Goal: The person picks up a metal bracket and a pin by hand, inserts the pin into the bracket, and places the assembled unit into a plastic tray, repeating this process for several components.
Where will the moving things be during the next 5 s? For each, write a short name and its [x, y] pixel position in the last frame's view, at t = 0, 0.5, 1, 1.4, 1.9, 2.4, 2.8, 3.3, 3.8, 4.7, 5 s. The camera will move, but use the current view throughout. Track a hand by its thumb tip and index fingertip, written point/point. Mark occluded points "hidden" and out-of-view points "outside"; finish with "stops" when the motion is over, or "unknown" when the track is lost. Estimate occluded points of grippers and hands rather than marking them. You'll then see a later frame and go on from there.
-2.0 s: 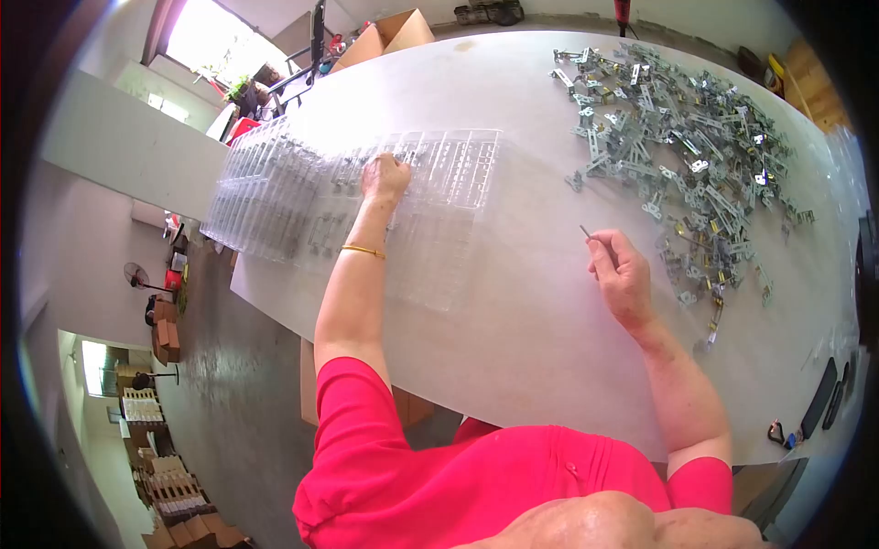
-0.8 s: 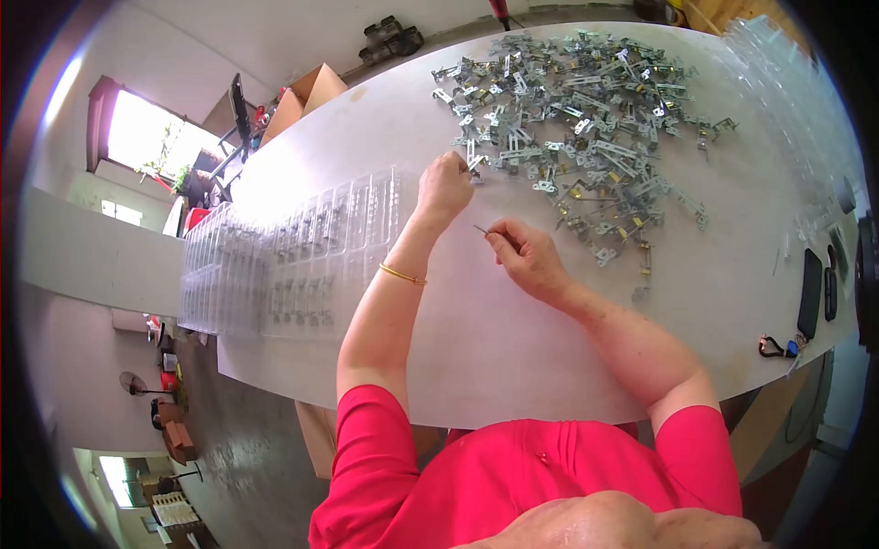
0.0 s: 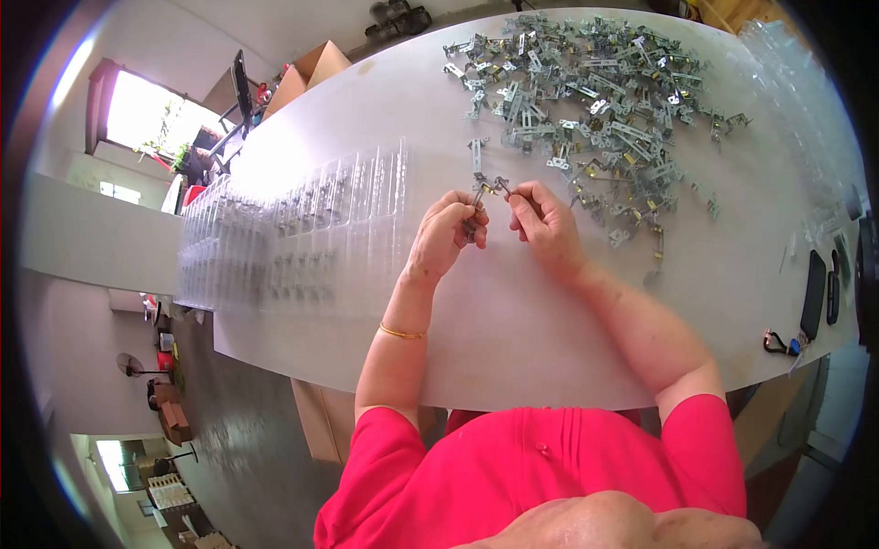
thin metal pin: [510, 194] [496, 203] [496, 203] [494, 203] [496, 204] [501, 195] [496, 201] [496, 203] [493, 202] [490, 215] [498, 210]
metal bracket with brass tab: [481, 196] [481, 205] [475, 203] [480, 206] [479, 216] [460, 198] [467, 199] [469, 200] [480, 212] [475, 218] [468, 227]
right hand: [514, 199]/[510, 202] [504, 212]/[505, 212] [504, 213]/[504, 214] [505, 210]/[504, 201] [502, 216]/[503, 214] [505, 207]/[507, 208] [502, 212]/[504, 216] stops

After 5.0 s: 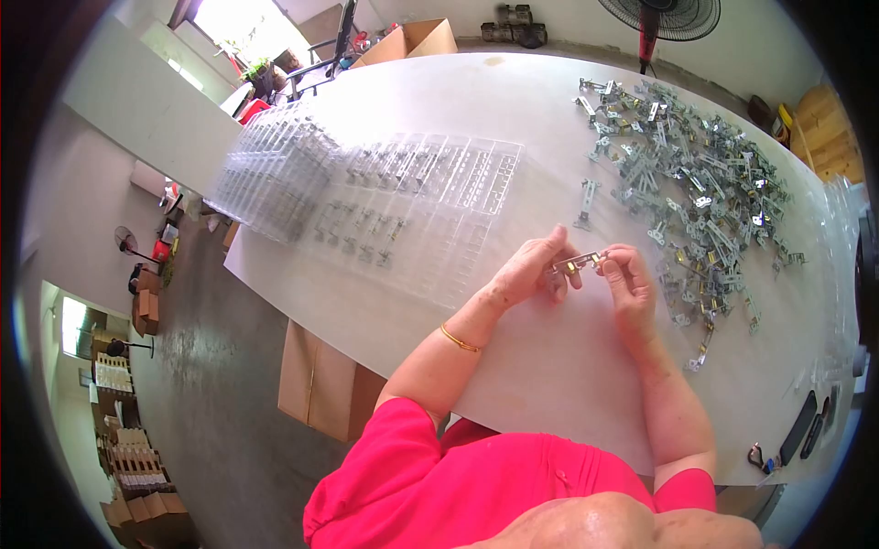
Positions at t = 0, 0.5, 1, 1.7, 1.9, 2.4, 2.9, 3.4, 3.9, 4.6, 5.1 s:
thin metal pin: [602, 257] [610, 248] [595, 253] [591, 252] [594, 255] [596, 249] [595, 251] [590, 250] [598, 253] [615, 241] [595, 252]
metal bracket with brass tab: [577, 262] [579, 244] [576, 243] [583, 259] [583, 262] [578, 244] [580, 245] [592, 266] [592, 274] [595, 258] [590, 240]
left hand: [568, 237]/[579, 262] [573, 243]/[588, 232] [571, 242]/[575, 261] [584, 262]/[578, 270] [587, 268]/[579, 272] [572, 238]/[576, 260] [573, 242]/[576, 264] [587, 270]/[583, 277] [590, 281]/[580, 279] [576, 266]/[581, 263] [581, 260]/[582, 242]
right hand: [604, 265]/[605, 264] [612, 256]/[607, 255] [599, 263]/[594, 264] [596, 266]/[595, 261] [601, 263]/[601, 260] [599, 260]/[596, 260] [600, 263]/[597, 260] [607, 260]/[598, 255] [602, 263]/[601, 255] [619, 252]/[612, 247] [602, 264]/[600, 254]

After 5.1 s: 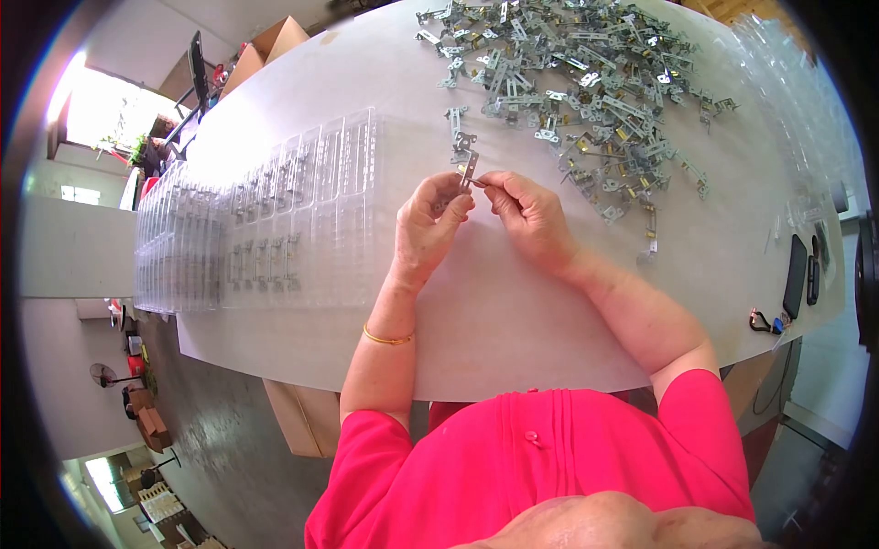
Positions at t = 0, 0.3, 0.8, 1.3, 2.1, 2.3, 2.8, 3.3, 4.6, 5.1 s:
thin metal pin: [477, 183] [473, 193] [475, 195] [492, 162] [501, 150] [497, 155] [484, 168] [483, 170] [488, 164] [489, 162]
metal bracket with brass tab: [468, 172] [473, 170] [470, 178] [482, 192] [471, 177] [415, 153] [288, 248] [302, 244] [309, 261] [309, 261]
left hand: [466, 197]/[462, 178] [471, 203]/[460, 176] [463, 199]/[457, 179] [470, 206]/[475, 205] [458, 196]/[453, 187] [405, 179]/[402, 173] [288, 262]/[285, 262] [299, 257]/[299, 261] [418, 156]/[405, 150] [458, 136]/[443, 132]
right hand: [490, 192]/[483, 182] [489, 198]/[484, 192] [490, 200]/[494, 201] [501, 174]/[495, 172] [508, 164]/[499, 160] [502, 169]/[494, 165] [493, 179]/[486, 177] [493, 180]/[485, 178] [497, 176]/[489, 176] [498, 174]/[491, 174]

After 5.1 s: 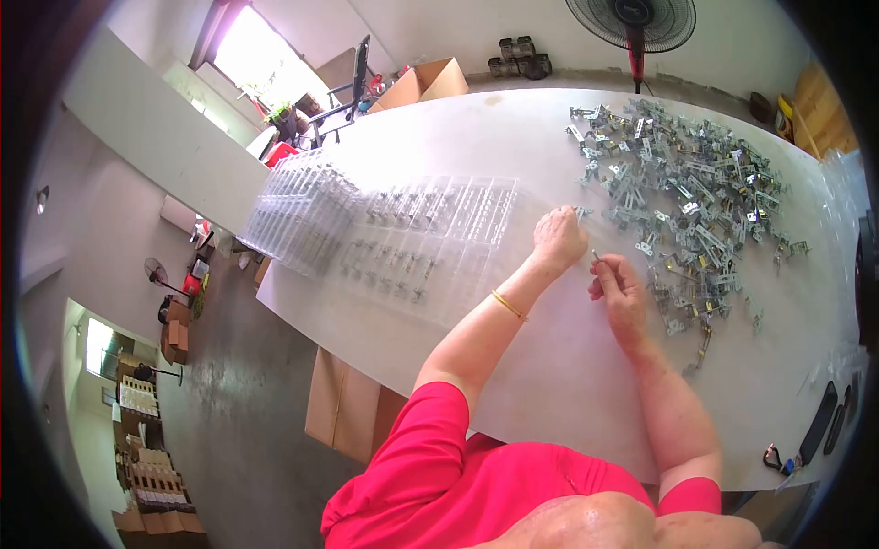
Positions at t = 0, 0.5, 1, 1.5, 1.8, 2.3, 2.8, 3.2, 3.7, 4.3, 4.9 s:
thin metal pin: [596, 255] [596, 255] [597, 256] [590, 260] [594, 258] [584, 267] [582, 265] [583, 269] [600, 262] [589, 266] [586, 269]
metal bracket with brass tab: [580, 214] [567, 260] [583, 266] [582, 273] [573, 261] [574, 264] [580, 271] [579, 271] [581, 272] [574, 260] [576, 264]
left hand: [578, 227]/[567, 220] [564, 270]/[548, 271] [575, 270]/[567, 278] [578, 273]/[581, 286] [565, 261]/[572, 271] [563, 262]/[565, 258] [567, 271]/[569, 265] [570, 279]/[572, 273] [571, 270]/[572, 267] [564, 260]/[571, 272] [562, 264]/[563, 266]

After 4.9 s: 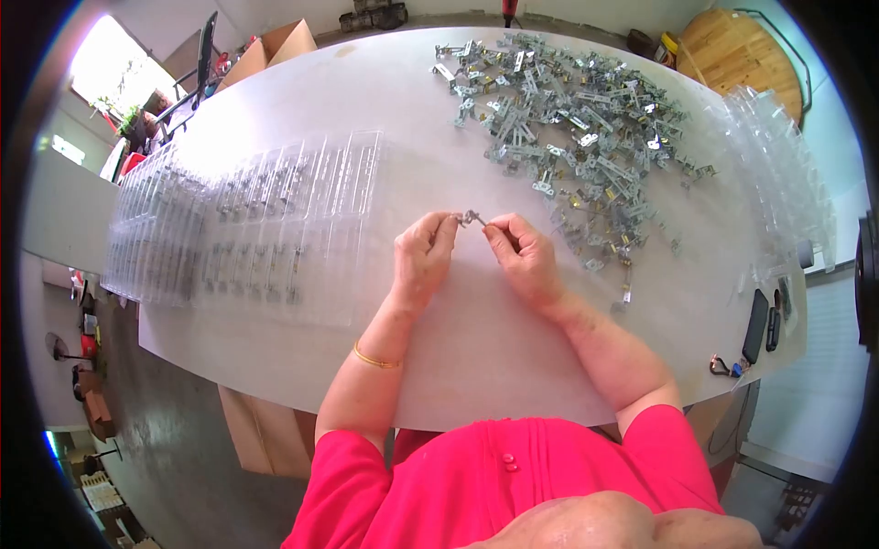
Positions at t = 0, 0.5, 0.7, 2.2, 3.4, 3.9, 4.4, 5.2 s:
metal bracket with brass tab: [467, 218] [474, 231] [474, 229] [478, 222] [468, 228] [472, 238] [465, 219] [474, 244]
left hand: [451, 222]/[451, 223] [463, 229]/[464, 222] [465, 234]/[465, 229] [459, 234]/[467, 195] [467, 232]/[474, 226] [474, 241]/[468, 233] [454, 220]/[461, 222] [479, 250]/[469, 201]
right hand: [488, 232]/[490, 235] [488, 233]/[478, 229] [495, 228]/[478, 228] [515, 209]/[509, 211] [488, 232]/[487, 226] [489, 235]/[488, 225] [485, 232]/[484, 229] [491, 232]/[480, 231]

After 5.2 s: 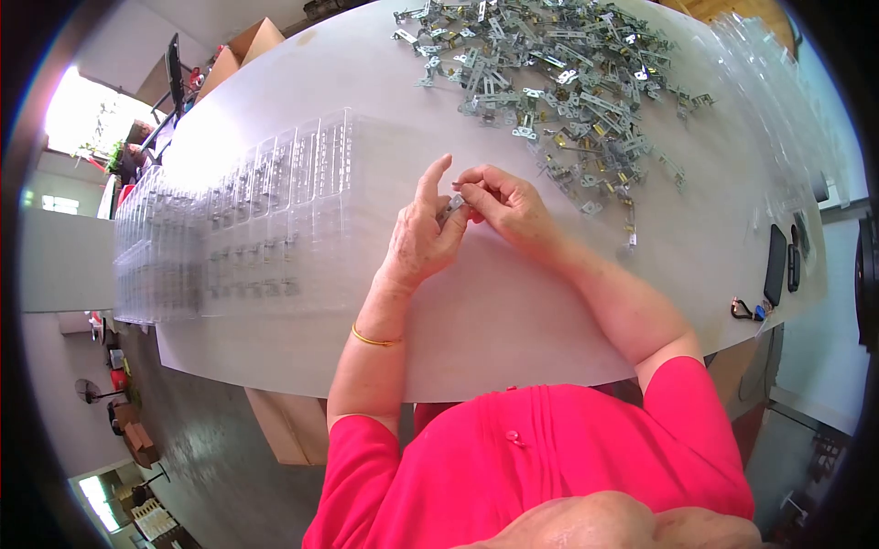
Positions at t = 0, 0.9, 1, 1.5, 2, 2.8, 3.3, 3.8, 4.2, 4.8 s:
metal bracket with brass tab: [456, 203] [466, 196] [464, 187] [445, 166] [452, 167] [449, 174] [436, 172] [448, 190] [446, 188] [360, 156]
left hand: [462, 209]/[443, 159] [458, 213]/[459, 170] [459, 211]/[460, 169] [450, 197]/[433, 153] [456, 203]/[438, 153] [443, 197]/[446, 178] [430, 190]/[430, 175] [421, 189]/[422, 187] [436, 201]/[428, 195] [350, 173]/[348, 163]
right hand: [471, 187]/[460, 188] [474, 176]/[463, 176] [479, 171]/[470, 171] [471, 188]/[466, 181] [472, 194]/[472, 190] [463, 203]/[468, 199] [468, 190]/[473, 192] [472, 184]/[475, 188] stops

